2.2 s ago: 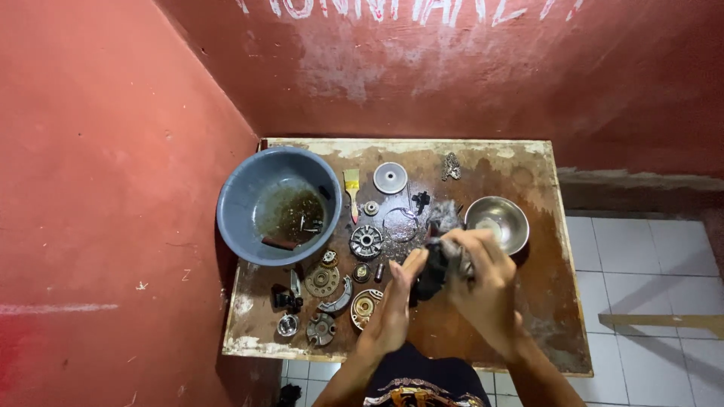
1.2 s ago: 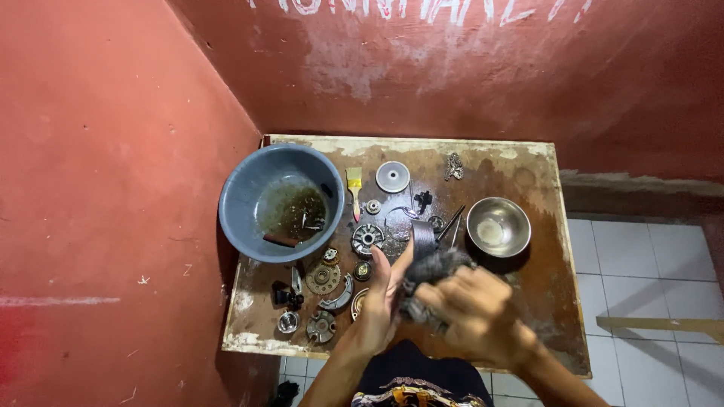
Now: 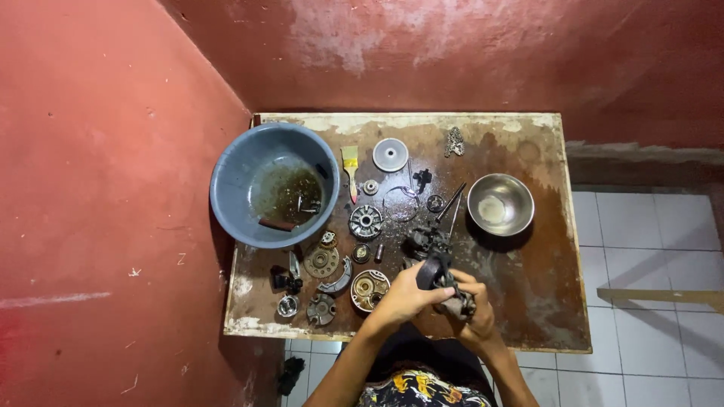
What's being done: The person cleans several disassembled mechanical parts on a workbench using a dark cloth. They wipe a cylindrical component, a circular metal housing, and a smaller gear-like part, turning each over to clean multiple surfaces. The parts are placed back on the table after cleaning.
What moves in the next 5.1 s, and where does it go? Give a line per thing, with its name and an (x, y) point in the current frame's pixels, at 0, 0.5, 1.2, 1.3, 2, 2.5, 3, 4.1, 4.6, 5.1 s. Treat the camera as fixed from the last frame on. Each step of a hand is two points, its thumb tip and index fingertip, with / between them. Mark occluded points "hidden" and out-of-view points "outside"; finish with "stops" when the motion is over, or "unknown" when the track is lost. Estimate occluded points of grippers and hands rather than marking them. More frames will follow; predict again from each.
dark grey cloth: (459, 300) (492, 323) (512, 325) (512, 325) (516, 301) (474, 286) (460, 283) (450, 289) (438, 281) (413, 244)
curved metal brake shoe: (432, 275) (390, 230) (392, 186) (393, 187) (397, 194) stops
round metal housing cover: (370, 291) (370, 291) (370, 291) (370, 291) (370, 291) (370, 291) (370, 291) (365, 284) (365, 266) (402, 210)
left hand: (447, 287)/(447, 272) (399, 226)/(392, 232) (399, 194)/(398, 194) (401, 193)/(398, 193) (377, 233)/(379, 229) (337, 258)/(318, 246) (339, 259)/(313, 242) (369, 293)/(354, 294) (363, 274)/(366, 270) (390, 238)/(394, 229)
right hand: (436, 309)/(456, 285) (467, 312)/(473, 323) (494, 312)/(500, 313) (493, 317)/(504, 314) (501, 298)/(509, 301) (460, 293)/(472, 278) (446, 291)/(457, 277) (436, 298)/(450, 281) (433, 288)/(448, 276) (410, 252)/(416, 237)

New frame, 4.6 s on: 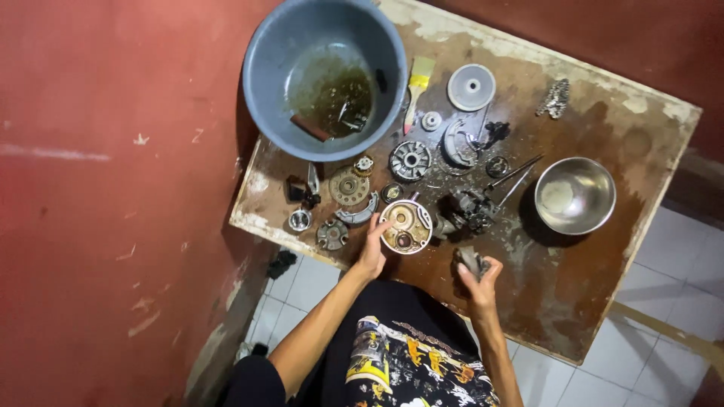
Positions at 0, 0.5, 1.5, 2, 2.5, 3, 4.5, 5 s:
dark grey cloth: (469, 262) (468, 223) (500, 242) (496, 242) (514, 243) (471, 265) (491, 258) (497, 253)
round metal housing cover: (405, 226) (465, 184) (464, 222) (468, 230) (472, 234) (481, 232) (492, 214) (496, 220)
left hand: (391, 221)/(395, 216) (442, 202)/(449, 193) (456, 205)/(509, 186) (457, 215)/(503, 194) (466, 221)/(516, 204) (466, 224)/(525, 209) (487, 203)/(539, 181) (485, 208)/(531, 188)
right hand: (462, 269)/(481, 260) (463, 231)/(475, 216) (492, 253)/(539, 234) (485, 261)/(498, 239) (517, 254)/(534, 231) (462, 285)/(470, 261) (488, 299)/(487, 254) (502, 273)/(515, 243)

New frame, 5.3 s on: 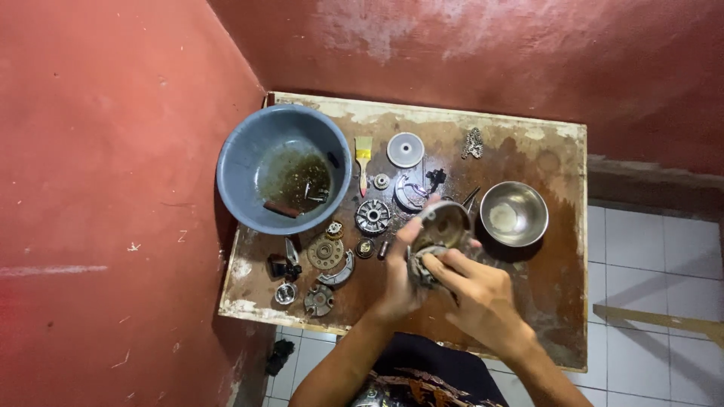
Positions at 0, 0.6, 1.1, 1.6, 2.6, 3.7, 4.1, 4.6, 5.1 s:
dark grey cloth: (429, 265) (439, 254) (423, 286) (432, 277) (424, 281) (449, 263) (456, 260) (445, 265) (433, 271)
round metal housing cover: (439, 239) (434, 263) (435, 261) (436, 265) (435, 252) (440, 255) (437, 265) (436, 269) (433, 262)
left hand: (409, 221)/(439, 197) (407, 246)/(428, 213) (405, 245)/(432, 215) (402, 257)/(430, 224) (399, 247)/(426, 210) (433, 265)/(430, 212) (420, 269)/(425, 221) (410, 258)/(427, 226) (404, 247)/(424, 215)
right hand: (445, 292)/(427, 258) (460, 261)/(457, 229) (427, 312)/(425, 280) (459, 290)/(450, 263) (429, 309)/(426, 275) (446, 305)/(452, 266) (459, 278)/(473, 250) (458, 277)/(459, 250) (435, 291)/(434, 268)

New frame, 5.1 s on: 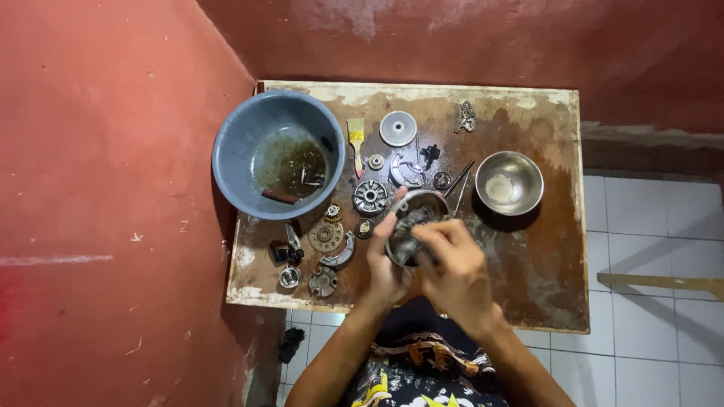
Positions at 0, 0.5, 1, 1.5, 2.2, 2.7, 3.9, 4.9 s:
dark grey cloth: (416, 232) (405, 253) (409, 257) (414, 252) (410, 246) (403, 252) (425, 247) (411, 275)
right hand: (420, 252)/(417, 228) (419, 270)/(408, 244) (424, 276)/(410, 248) (427, 267)/(412, 241) (418, 263)/(411, 237) (416, 280)/(403, 251) (427, 260)/(422, 235) (430, 290)/(410, 265)

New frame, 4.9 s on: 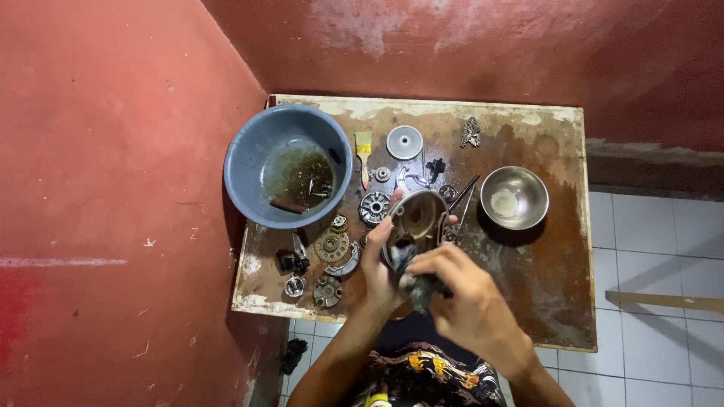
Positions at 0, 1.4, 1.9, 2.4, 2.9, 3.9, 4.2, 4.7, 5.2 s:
dark grey cloth: (416, 279) (417, 279) (438, 248) (440, 257) (436, 249) (404, 256) (427, 256) (420, 254) (417, 255)
round metal housing cover: (415, 228) (416, 232) (427, 243) (420, 239) (416, 257) (410, 251) (415, 259) (417, 257) (420, 255)
left hand: (388, 221)/(408, 186) (382, 227)/(406, 191) (395, 237)/(414, 204) (396, 240)/(413, 200) (389, 244)/(410, 215) (380, 228)/(407, 210) (391, 235)/(416, 219) stops
right hand: (435, 295)/(415, 269) (430, 297)/(421, 270) (449, 262)/(453, 234) (447, 276)/(452, 249) (456, 274)/(452, 234) (416, 270)/(406, 240) (444, 271)/(430, 236) (433, 265)/(423, 231) (431, 266)/(421, 231)

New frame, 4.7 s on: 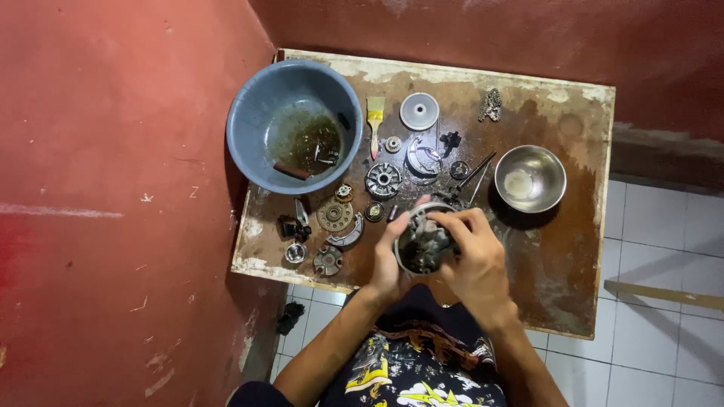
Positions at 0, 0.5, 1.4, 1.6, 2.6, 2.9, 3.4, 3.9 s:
dark grey cloth: (430, 239) (426, 239) (433, 238) (418, 263) (443, 243) (438, 251) (439, 245) (440, 243)
round metal housing cover: (424, 240) (428, 239) (431, 225) (431, 218) (429, 224) stops
left hand: (398, 213)/(426, 196) (400, 213)/(428, 196) (405, 207)/(430, 186) (405, 205)/(433, 180) (407, 222)/(428, 190) stops
right hand: (442, 250)/(436, 215) (440, 252)/(434, 215) (448, 250)/(442, 216) (429, 281)/(420, 249) (432, 241)/(433, 220) (420, 251)/(422, 232) (429, 243)/(427, 218) (433, 240)/(430, 219)

